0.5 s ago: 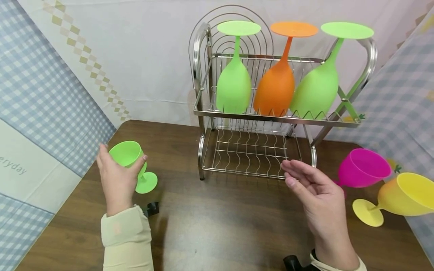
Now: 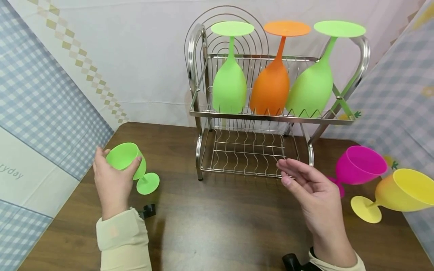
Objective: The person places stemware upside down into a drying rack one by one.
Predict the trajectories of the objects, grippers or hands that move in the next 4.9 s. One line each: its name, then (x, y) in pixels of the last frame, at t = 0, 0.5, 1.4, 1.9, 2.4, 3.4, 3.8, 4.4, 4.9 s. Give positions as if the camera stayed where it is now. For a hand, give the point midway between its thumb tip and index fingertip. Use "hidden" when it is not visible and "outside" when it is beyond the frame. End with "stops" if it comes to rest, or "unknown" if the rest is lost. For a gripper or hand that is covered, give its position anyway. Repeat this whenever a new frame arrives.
green plastic goblet: (132, 166) (143, 164) (170, 171) (184, 166) (189, 161) (209, 165) (227, 170) (243, 185) (245, 184)
left hand: (120, 151) (127, 150) (153, 157) (166, 154) (167, 149) (189, 157) (207, 171) (229, 193) (231, 191)
right hand: (286, 170) (286, 170) (278, 170) (266, 176) (253, 182) (255, 178) (275, 169) (289, 165) (288, 162)

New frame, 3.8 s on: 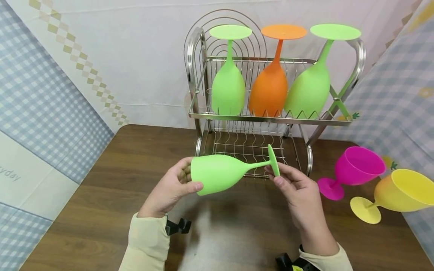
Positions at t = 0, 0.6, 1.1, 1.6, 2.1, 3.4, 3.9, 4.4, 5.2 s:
green plastic goblet: (227, 172) (243, 186) (245, 185) (244, 184) (245, 185) (269, 173) (276, 168) (279, 163) (280, 153)
left hand: (206, 172) (229, 194) (230, 192) (230, 192) (231, 191) (199, 162) (201, 161) (201, 160) (203, 157)
right hand: (274, 170) (287, 166) (286, 163) (255, 176) (251, 179) (271, 165) (276, 162) (279, 157) (281, 148)

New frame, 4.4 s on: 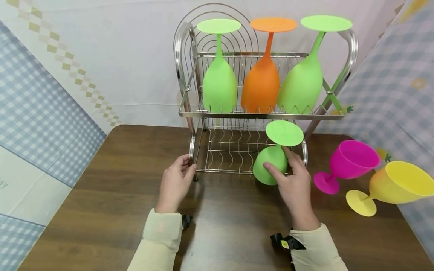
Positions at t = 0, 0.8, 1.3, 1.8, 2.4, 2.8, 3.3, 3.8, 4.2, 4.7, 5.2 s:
green plastic goblet: (273, 160) (275, 150) stops
right hand: (274, 154) (276, 145) (278, 146) (279, 146) (279, 146) (282, 146) (292, 145) (307, 141) (321, 140) (340, 139) (358, 142)

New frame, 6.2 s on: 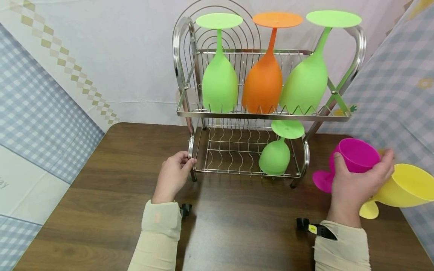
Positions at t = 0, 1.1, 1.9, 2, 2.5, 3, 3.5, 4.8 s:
right hand: (365, 150) (358, 153) (355, 153) unknown

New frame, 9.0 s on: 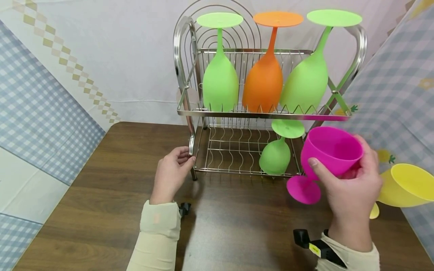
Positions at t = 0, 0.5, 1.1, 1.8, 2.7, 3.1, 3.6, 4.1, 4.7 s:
magenta plastic goblet: (326, 160) (310, 164) (296, 166) (289, 167) (285, 168) (279, 171) (274, 175) (270, 181) (266, 183)
left hand: (195, 154) (193, 150) (193, 148) (196, 149) (212, 156) (218, 158) (230, 164) (242, 174) (247, 180)
right hand: (331, 147) (313, 151) (296, 154) (288, 156) (280, 159) (272, 165) (265, 170) (256, 177) (251, 181)

